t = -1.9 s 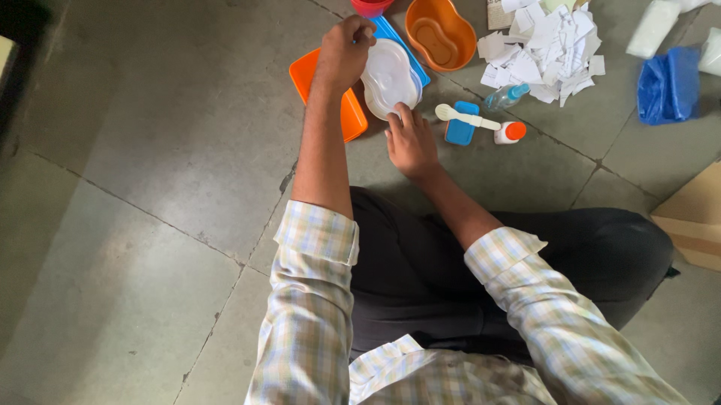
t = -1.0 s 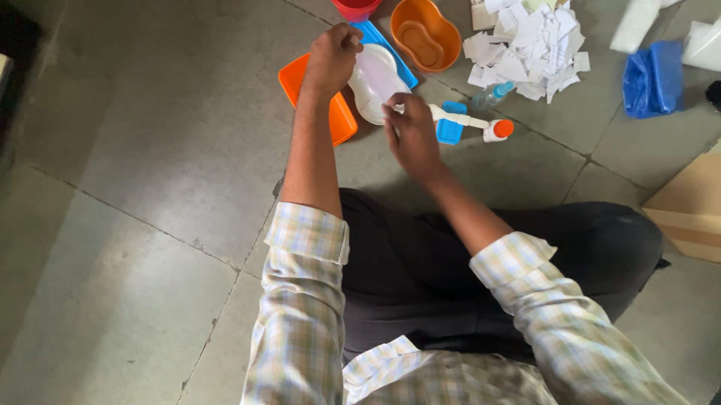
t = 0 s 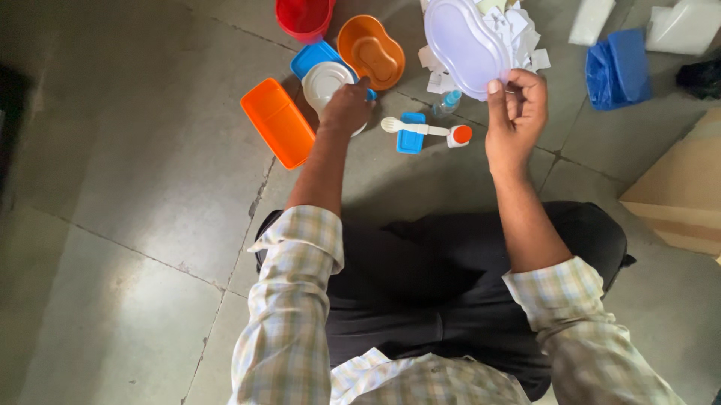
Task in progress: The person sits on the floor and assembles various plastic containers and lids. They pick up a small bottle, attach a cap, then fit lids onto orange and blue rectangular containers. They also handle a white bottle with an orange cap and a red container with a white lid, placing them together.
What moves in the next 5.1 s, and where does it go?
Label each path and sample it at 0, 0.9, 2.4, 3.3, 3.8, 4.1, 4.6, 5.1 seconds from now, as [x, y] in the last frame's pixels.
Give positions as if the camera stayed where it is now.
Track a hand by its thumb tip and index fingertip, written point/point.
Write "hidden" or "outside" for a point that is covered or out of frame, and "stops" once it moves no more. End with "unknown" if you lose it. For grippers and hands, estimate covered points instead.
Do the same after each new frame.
translucent peanut-shaped lid: [466, 45] [437, 98] [443, 80] [421, 124] [439, 118] [452, 104] [434, 126] [435, 114]
copper-orange peanut-shaped container: [371, 52] [397, 80] [439, 84] [421, 124] [439, 118] [436, 78] [430, 99] [434, 76]
left hand: [374, 101]/[367, 81] [373, 62]/[368, 47] [391, 61]/[391, 58] [420, 73]/[425, 72] [417, 69]/[431, 62] [443, 117]/[429, 74] [418, 125]/[429, 72] [387, 103]/[406, 42]
right hand: [494, 82]/[506, 75] [487, 82]/[487, 72] [495, 86]/[493, 55] [457, 108]/[446, 81] [483, 101]/[458, 84] [494, 94]/[487, 62] [423, 135]/[448, 71] [441, 119]/[467, 70]

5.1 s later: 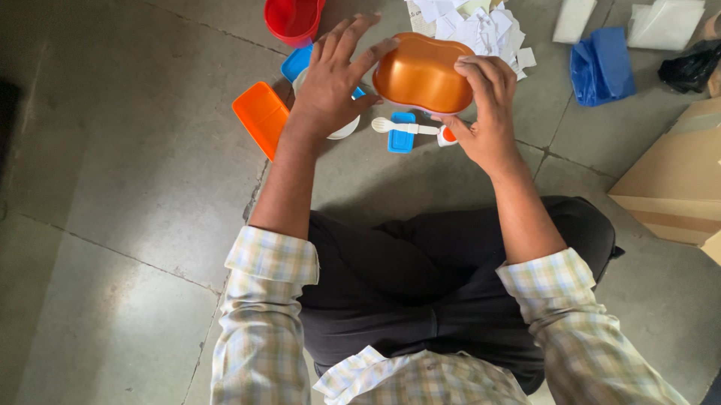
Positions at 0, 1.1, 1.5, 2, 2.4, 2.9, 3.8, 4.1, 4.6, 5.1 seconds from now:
translucent peanut-shaped lid: [426, 111] [427, 64] [404, 44] [383, 37] [383, 52] [385, 60] [401, 52] [395, 36] stops
copper-orange peanut-shaped container: [425, 73] [427, 64] [399, 44] [383, 39] [383, 55] [385, 62] [401, 54] [395, 39] stops
left hand: [378, 101]/[395, 39] [400, 84]/[403, 58] [383, 59]/[380, 36] [375, 75]/[354, 48] [377, 74]/[370, 86] [380, 80]/[371, 92] [378, 86]/[378, 93] [348, 60]/[350, 67] [312, 63]/[308, 72] [286, 42]/[294, 36]
right hand: [432, 116]/[457, 67] [458, 96]/[450, 73] [441, 103]/[439, 79] [411, 119]/[415, 81] [383, 140]/[384, 106] [382, 145]/[382, 111] [385, 142]/[383, 110] [379, 145]/[377, 115] [326, 172]/[322, 146] [331, 160]/[328, 142]

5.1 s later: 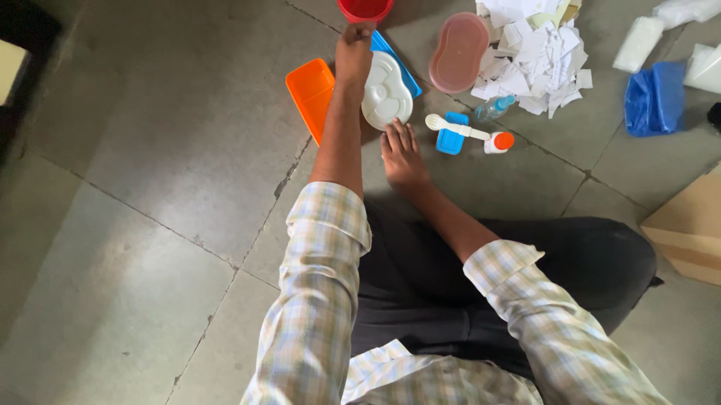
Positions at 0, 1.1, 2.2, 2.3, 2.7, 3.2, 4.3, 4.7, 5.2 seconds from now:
white patterned lid: [385, 90] [519, 96] [575, 99] [573, 96] [582, 92] [599, 89] [565, 55] [558, 46] [543, 44]
red container: [365, 7] outside [544, 42] [557, 48] [579, 58] [563, 71] [543, 22] [514, 8] [555, 0]
left hand: [364, 30]/[372, 26] outside [505, 75]/[492, 70] [518, 85]/[506, 78] [543, 109]/[529, 101] [556, 120]/[542, 110] [519, 72]/[514, 40] [511, 66]/[515, 13] [483, 63]/[485, 14]
right hand: [386, 154]/[386, 136] [572, 113]/[591, 95] [643, 71]/[640, 56] [636, 70]/[637, 54] [644, 71]/[645, 55] [641, 71]/[637, 54] [600, 76]/[626, 50] stops

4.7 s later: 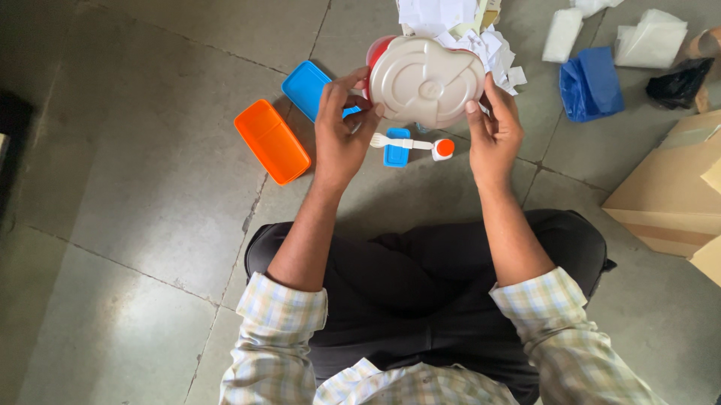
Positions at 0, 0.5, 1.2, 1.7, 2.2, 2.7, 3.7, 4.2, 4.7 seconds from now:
white patterned lid: [428, 83] [415, 84] [408, 96] [402, 104] [400, 96] [402, 87] [423, 103] [421, 100] [416, 87]
red container: [381, 58] [413, 47] [411, 59] [403, 71] [409, 59] [399, 35] [426, 52] [424, 88] [423, 125]
left hand: [382, 112]/[367, 72] [365, 110]/[350, 72] [356, 98]/[345, 85] [351, 94]/[351, 78] [351, 95]/[345, 72] [365, 98]/[355, 84] [383, 117]/[375, 101] [407, 138]/[383, 87] [404, 140]/[388, 86]
right hand: [470, 106]/[487, 76] [468, 108]/[484, 79] [461, 113]/[472, 102] [447, 118]/[460, 101] [446, 121]/[461, 111] [439, 123]/[450, 108] [442, 120]/[449, 106] [450, 115]/[452, 120] [454, 116]/[457, 106]

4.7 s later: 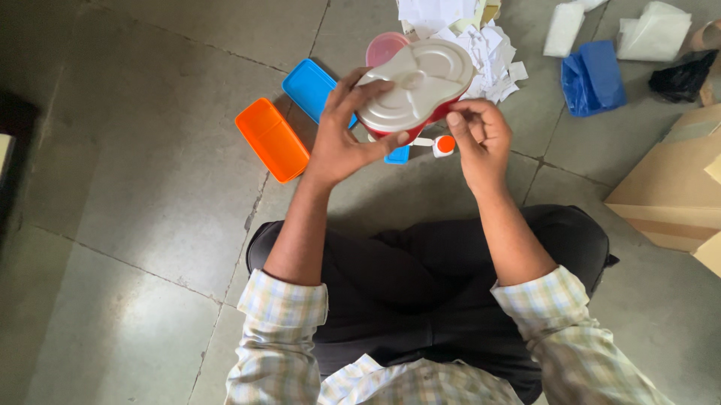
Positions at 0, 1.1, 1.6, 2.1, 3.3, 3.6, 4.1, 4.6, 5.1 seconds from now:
white patterned lid: [415, 85] [411, 93] [445, 66] [393, 72] stops
red container: [421, 124] [409, 124] [428, 93] [362, 79] [366, 111] stops
orange rectangular box: [273, 141] [273, 141] [273, 141] [273, 141] [273, 141] [280, 153] [292, 149] [289, 141] [278, 133]
white plastic spoon: [420, 142] [420, 142] [420, 142] [420, 142] [420, 142] [420, 142] [420, 142] [357, 191] [336, 194]
left hand: [402, 139]/[387, 85] [371, 110]/[370, 89] [360, 91]/[350, 68] [320, 79]/[325, 74] [249, 101]/[251, 104] [257, 123]/[246, 132] [272, 144]/[267, 150] [270, 152]/[252, 136] [261, 140]/[255, 131]
right hand: [453, 114]/[456, 105] [470, 129]/[474, 75] [448, 131]/[491, 85] [382, 124]/[424, 97] [316, 164]/[319, 152] [327, 167]/[325, 156] [374, 172]/[363, 154] [398, 169]/[392, 154] [355, 191]/[355, 177]

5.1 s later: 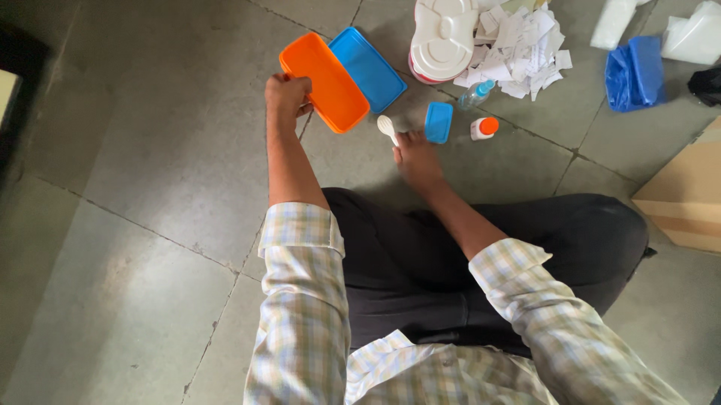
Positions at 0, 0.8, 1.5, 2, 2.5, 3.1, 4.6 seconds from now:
orange rectangular box: [324, 82] [352, 77] [444, 89] [451, 96] [454, 97] [424, 58] [405, 45]
small box with blue lid: [438, 123] [442, 115] [508, 34] [487, 46] [477, 53] [423, 19] [378, 14]
white plastic spoon: [393, 137] [410, 145] [410, 145] [410, 145] [410, 145] [410, 145] [456, 64]
left hand: [308, 86]/[301, 79] [339, 69]/[328, 47] [440, 50]/[442, 39] [447, 76]/[447, 52] [461, 64]/[442, 62] [413, 24]/[402, 25] [365, 8]/[372, 21]
right hand: [395, 150]/[396, 136] [422, 129]/[442, 106] [496, 64]/[528, 49] [485, 76]/[507, 40] [477, 83]/[487, 49] [470, 79]/[481, 49] [455, 91]/[470, 88]

